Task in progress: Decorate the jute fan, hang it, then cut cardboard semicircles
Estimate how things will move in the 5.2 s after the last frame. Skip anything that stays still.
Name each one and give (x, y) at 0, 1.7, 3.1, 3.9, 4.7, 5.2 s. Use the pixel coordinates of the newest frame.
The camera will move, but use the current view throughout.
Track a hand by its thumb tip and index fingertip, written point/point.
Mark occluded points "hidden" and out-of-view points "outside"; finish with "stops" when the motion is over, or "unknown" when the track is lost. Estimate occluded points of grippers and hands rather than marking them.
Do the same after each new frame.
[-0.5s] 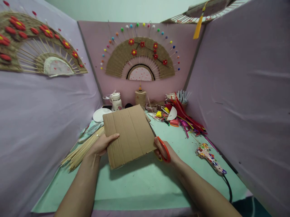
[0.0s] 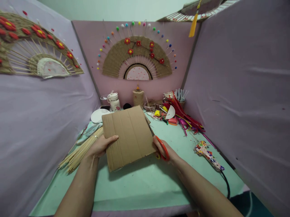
brown cardboard sheet: (128, 137) (131, 137) (134, 141) (135, 141) (137, 143) (138, 145)
scissors with red and yellow handles: (158, 143) (161, 144) (164, 145) (164, 145) (166, 145) (166, 144)
left hand: (119, 136)/(120, 132) (122, 137)/(123, 132) (124, 140)/(125, 134) (124, 139)/(125, 134) (126, 141)/(127, 135) (128, 143)/(129, 138)
right hand: (153, 134)/(157, 147) (153, 135)/(157, 146) (157, 133)/(160, 145) (157, 133)/(160, 146) (159, 132)/(160, 145) (161, 130)/(159, 145)

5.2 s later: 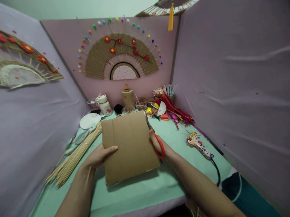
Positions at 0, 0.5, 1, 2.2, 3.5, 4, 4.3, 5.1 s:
brown cardboard sheet: (129, 146) (130, 147) (131, 148) (131, 149) (119, 129) (115, 126) (124, 134) (130, 141)
scissors with red and yellow handles: (157, 142) (157, 142) (159, 141) (159, 139) (156, 130) (154, 134) (161, 139) (161, 139)
left hand: (118, 147)/(120, 141) (117, 146)/(120, 141) (119, 148)/(121, 142) (120, 148)/(122, 142) (111, 135)/(110, 132) (105, 135)/(106, 130) (111, 142)/(115, 136) (112, 138)/(120, 139)
right hand: (150, 129)/(150, 144) (149, 130)/(150, 143) (152, 128)/(144, 141) (150, 128)/(148, 142) (155, 132)/(158, 130) (155, 132)/(159, 133) (153, 126)/(150, 131) (148, 128)/(150, 133)

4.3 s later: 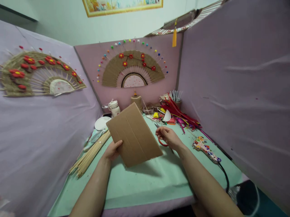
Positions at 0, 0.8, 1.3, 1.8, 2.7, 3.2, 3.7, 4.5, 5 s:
brown cardboard sheet: (133, 136) (139, 143) (141, 125) (127, 118) (143, 156) (142, 148) stops
scissors with red and yellow handles: (162, 136) (162, 136) (162, 136) (160, 134) (164, 132) (165, 132) (167, 133) stops
left hand: (123, 140)/(125, 136) (123, 137)/(129, 139) (133, 140)/(134, 137) (125, 135)/(124, 132) (120, 163)/(122, 160) unknown
right hand: (160, 128)/(157, 133) (155, 130)/(157, 134) (151, 134)/(152, 133) (158, 130)/(160, 136) (167, 134)/(169, 131) (165, 133)/(168, 130) (165, 133)/(169, 128) (159, 165)/(151, 151) (147, 177)/(145, 158)

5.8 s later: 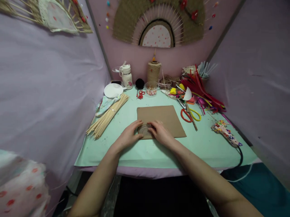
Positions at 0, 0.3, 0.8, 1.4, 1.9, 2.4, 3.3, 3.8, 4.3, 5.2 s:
left hand: (141, 133)/(143, 122) (143, 135)/(144, 126) (137, 138)/(144, 126) (138, 137)/(144, 127) (140, 137)/(145, 131) (141, 136)/(145, 132) (144, 135)/(148, 130) (159, 146)/(155, 133) (159, 146)/(155, 132) (153, 142)/(155, 132)
right hand: (149, 127)/(146, 124) (150, 133)/(148, 125) (151, 135)/(147, 127) (151, 136)/(148, 129) (151, 136)/(148, 129) (154, 135)/(149, 129) (154, 134)/(149, 129) (155, 133)/(149, 130) (154, 134)/(149, 129) (178, 130)/(174, 128)

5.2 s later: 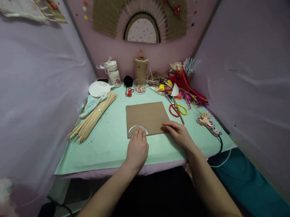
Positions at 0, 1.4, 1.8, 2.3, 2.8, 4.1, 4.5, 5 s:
red-capped pen: (126, 92) (126, 92) (126, 92) (126, 92) (126, 92) (126, 92) (126, 92) (131, 123)
thin cardboard strip: (179, 113) hidden hidden (188, 131) hidden hidden hidden hidden
right hand: (166, 126)/(162, 125) (188, 92)/(189, 92) (191, 80)/(189, 80) (187, 123)/(187, 125) (201, 157)/(194, 153) (124, 94)/(123, 95) (135, 106)/(132, 107) (122, 124)/(126, 124)

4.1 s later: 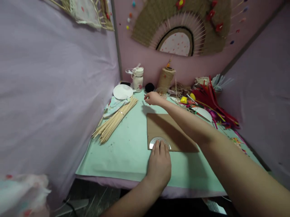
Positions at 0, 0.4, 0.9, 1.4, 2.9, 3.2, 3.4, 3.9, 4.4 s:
red-capped pen: (149, 96) (149, 96) (149, 132) (153, 130) (152, 133) stops
right hand: (147, 100)/(146, 101) (159, 115)/(155, 115) (146, 131)/(149, 132) (148, 133)/(150, 136) (147, 136)/(150, 139) stops

